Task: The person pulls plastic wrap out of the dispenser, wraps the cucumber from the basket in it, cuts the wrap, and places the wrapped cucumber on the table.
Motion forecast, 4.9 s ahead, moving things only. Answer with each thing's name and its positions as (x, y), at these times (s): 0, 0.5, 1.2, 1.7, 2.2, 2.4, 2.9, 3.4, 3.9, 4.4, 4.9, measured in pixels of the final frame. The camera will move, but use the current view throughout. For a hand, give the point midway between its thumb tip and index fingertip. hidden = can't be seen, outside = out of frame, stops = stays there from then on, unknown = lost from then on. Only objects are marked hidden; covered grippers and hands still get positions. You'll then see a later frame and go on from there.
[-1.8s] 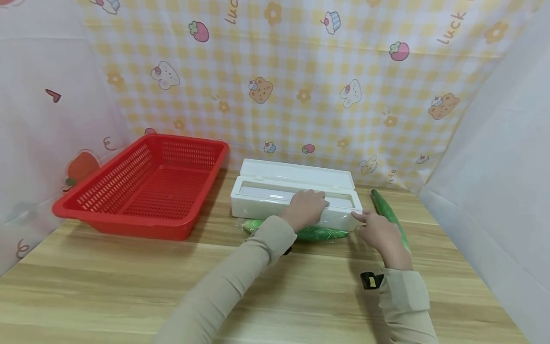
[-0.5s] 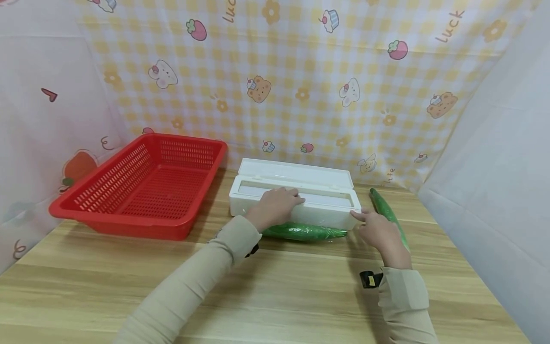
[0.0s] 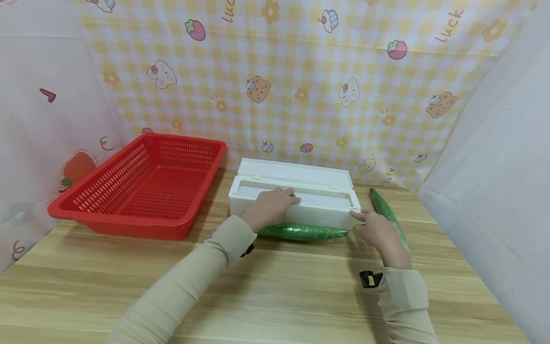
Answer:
plastic-wrapped cucumber: (294, 232) (294, 232) (294, 232) (294, 232) (294, 235) (294, 235) (295, 234) (292, 241) (287, 253) stops
left hand: (290, 207) (263, 203) (236, 201) (230, 203) (290, 242) (291, 237) (293, 230) (292, 242) (290, 254) (285, 255) (276, 257)
right hand: (356, 220) (356, 220) (357, 220) (356, 221) (356, 220) (356, 220) (356, 220) (348, 223) (302, 259) (297, 253) (295, 255)

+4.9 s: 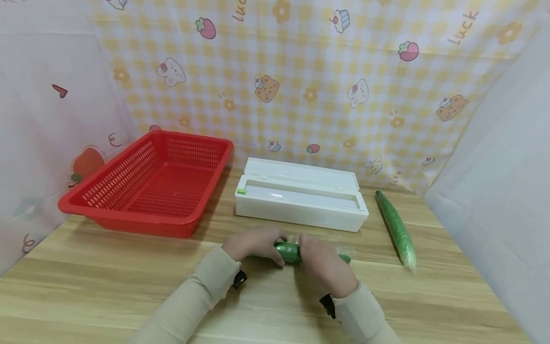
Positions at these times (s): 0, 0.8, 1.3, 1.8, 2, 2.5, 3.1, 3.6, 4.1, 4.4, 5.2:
plastic-wrapped cucumber: (290, 252) (291, 253) (290, 248) (294, 242) (295, 239) (297, 238) (300, 227) (310, 211) (328, 219) (326, 227) (319, 211)
left hand: (282, 258) (280, 255) (276, 245) (283, 242) (281, 237) (276, 236) (290, 230) (300, 213) (304, 227) (307, 245) (308, 221)
right hand: (302, 256) (298, 255) (298, 250) (301, 240) (302, 243) (313, 242) (320, 224) (340, 183) (395, 197) (411, 205) (387, 190)

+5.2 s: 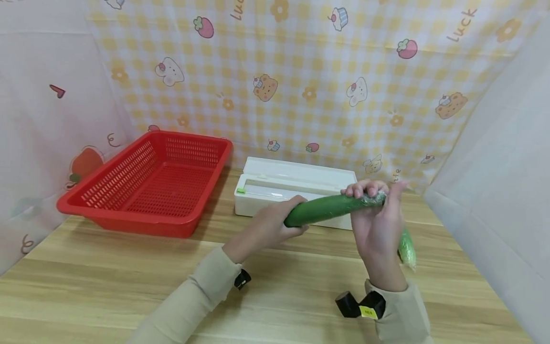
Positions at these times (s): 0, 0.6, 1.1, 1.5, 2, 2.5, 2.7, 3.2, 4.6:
plastic-wrapped cucumber: (318, 209) (320, 208) (326, 224) (345, 219) (352, 218) (348, 218) (338, 212) (337, 213) (308, 211)
left hand: (307, 220) (306, 222) (315, 238) (311, 234) (295, 235) (288, 240) (280, 218) (285, 222) (277, 213)
right hand: (386, 188) (361, 187) (409, 198) (444, 187) (461, 189) (454, 200) (439, 202) (448, 206) (351, 203)

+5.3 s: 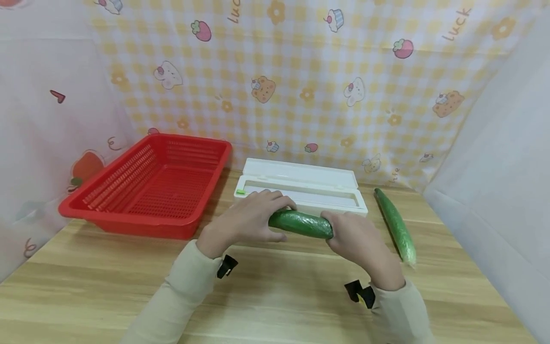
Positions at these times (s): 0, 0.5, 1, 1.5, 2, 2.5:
plastic-wrapped cucumber: (297, 222) (294, 225) (295, 215) (348, 187) (404, 190) (425, 211)
left hand: (287, 225) (286, 225) (281, 200) (263, 207) (263, 212) (263, 213)
right hand: (330, 236) (305, 235) (318, 230) (364, 208) (411, 208) (432, 227)

